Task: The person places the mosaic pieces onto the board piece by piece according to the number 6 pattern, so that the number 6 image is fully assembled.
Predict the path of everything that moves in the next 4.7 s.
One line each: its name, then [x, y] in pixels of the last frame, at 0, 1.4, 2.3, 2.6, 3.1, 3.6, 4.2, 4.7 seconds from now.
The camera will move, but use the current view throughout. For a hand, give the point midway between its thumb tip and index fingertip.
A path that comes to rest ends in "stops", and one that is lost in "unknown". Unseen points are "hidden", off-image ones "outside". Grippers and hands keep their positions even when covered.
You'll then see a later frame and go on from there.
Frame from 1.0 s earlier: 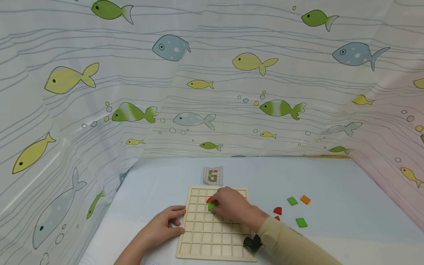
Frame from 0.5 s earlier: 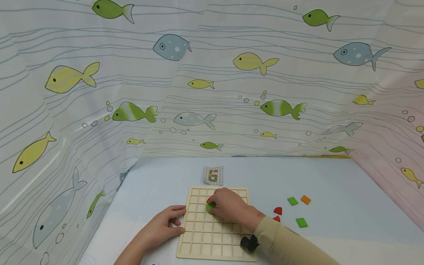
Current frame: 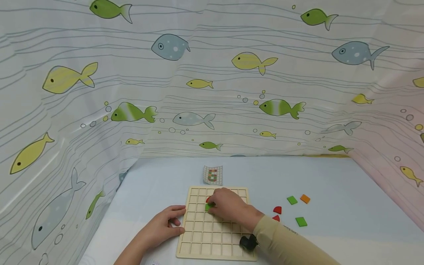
right hand: [205, 210] [234, 202] [262, 200] [268, 198] [280, 197] [296, 196] [302, 200] [303, 202]

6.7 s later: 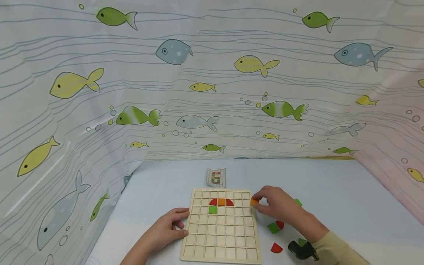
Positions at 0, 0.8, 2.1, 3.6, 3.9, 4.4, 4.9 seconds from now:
orange square tile: [254, 202] [229, 211] [212, 219] stops
right hand: [250, 205] [225, 214] [207, 224] [215, 220] [224, 219] [240, 218] [255, 220]

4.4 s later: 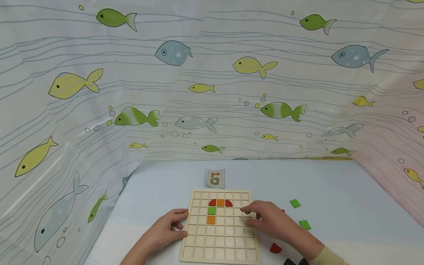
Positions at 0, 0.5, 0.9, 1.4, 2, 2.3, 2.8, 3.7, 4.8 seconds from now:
green square tile: [303, 245] [303, 245] [303, 245] [303, 245] [303, 245] [303, 245] [303, 241] [301, 241] [286, 227]
right hand: [239, 219] [254, 220] [266, 222] [280, 228] [290, 236] [294, 244] [296, 245] [295, 246] [281, 232]

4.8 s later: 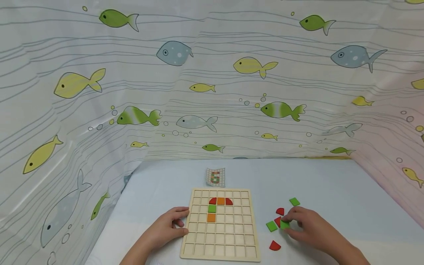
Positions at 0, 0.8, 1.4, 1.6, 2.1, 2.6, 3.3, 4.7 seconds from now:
green square tile: [285, 225] [256, 217] [237, 215] [234, 214] [224, 217] [221, 219] stops
right hand: [280, 229] [252, 221] [233, 217] [229, 217] [219, 220] [214, 223] [217, 224] [266, 214]

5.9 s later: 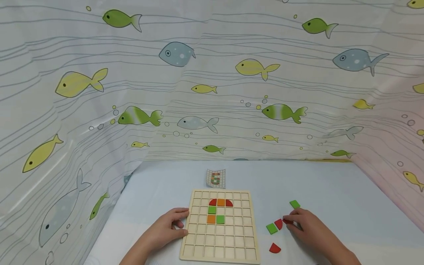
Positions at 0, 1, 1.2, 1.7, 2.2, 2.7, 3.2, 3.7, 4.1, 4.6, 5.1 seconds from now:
red quarter-circle tile: [286, 220] [289, 219] [288, 217] [274, 213] [259, 213] [244, 213] [234, 216] [229, 219] stops
right hand: [282, 226] [284, 224] [282, 221] [269, 218] [253, 217] [239, 218] [229, 221] [224, 224] [222, 225] [230, 221] [249, 223]

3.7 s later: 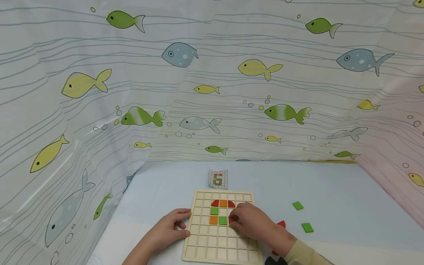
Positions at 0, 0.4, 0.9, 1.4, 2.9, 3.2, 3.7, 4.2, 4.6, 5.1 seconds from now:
green square tile: [307, 227] [307, 227] [307, 227] [307, 227] [307, 226] [306, 226] [306, 226] [300, 224] [289, 222] [271, 221]
right hand: [226, 225] [225, 226] [233, 221] [252, 224] [299, 229] [301, 229] [302, 232] [295, 229] [283, 228] [267, 226]

